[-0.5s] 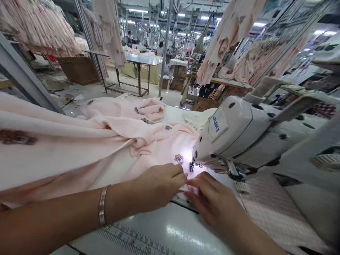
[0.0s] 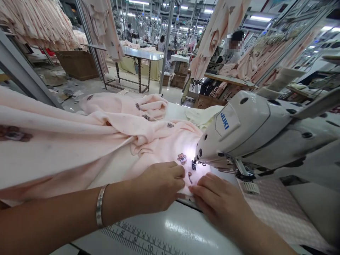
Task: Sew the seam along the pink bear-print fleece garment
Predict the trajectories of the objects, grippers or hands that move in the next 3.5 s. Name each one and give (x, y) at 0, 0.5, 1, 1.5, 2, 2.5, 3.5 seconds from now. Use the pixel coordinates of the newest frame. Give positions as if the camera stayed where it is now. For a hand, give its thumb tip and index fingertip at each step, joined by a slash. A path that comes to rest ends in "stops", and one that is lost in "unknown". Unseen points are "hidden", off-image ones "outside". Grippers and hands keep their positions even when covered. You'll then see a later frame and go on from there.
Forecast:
pink bear-print fleece garment: (127, 140) (129, 140) (131, 136) (133, 136) (133, 136) (134, 135) (126, 150)
left hand: (182, 194)/(178, 191) (185, 190)/(186, 185) (188, 178)/(189, 169) (186, 178)/(186, 181) (187, 181)/(185, 184) (187, 180)/(188, 184) (180, 200)/(176, 202)
right hand: (196, 195)/(192, 190) (198, 200)/(194, 197) (199, 189)/(193, 183) (200, 194)/(194, 188) (200, 195)/(193, 189) (215, 176)/(208, 174) (203, 198)/(198, 192)

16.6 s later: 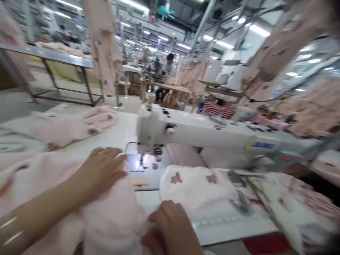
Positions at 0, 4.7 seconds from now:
pink bear-print fleece garment: (90, 205) (66, 180)
left hand: (122, 171)/(126, 165) (140, 193)/(142, 175)
right hand: (145, 239)/(155, 224) (154, 221)/(146, 218)

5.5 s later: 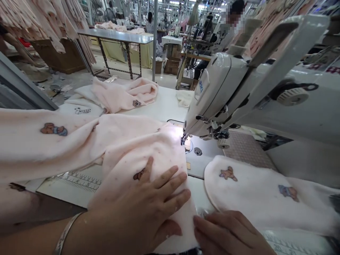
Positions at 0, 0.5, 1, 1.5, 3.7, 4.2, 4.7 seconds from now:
pink bear-print fleece garment: (117, 149) (112, 143) (110, 143) (107, 128) (17, 156) (62, 154) (82, 153)
left hand: (179, 227)/(190, 195) (175, 217)/(172, 171) (183, 211)/(186, 179) (177, 154)/(178, 140) (146, 232)/(157, 239) unknown

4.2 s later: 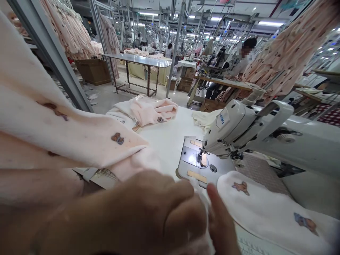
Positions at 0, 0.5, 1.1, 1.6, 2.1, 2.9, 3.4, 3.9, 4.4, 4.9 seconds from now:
pink bear-print fleece garment: (118, 154) (123, 155) (130, 157) (134, 154) (143, 154) (147, 156) (147, 151) (152, 147) (145, 135) (150, 135)

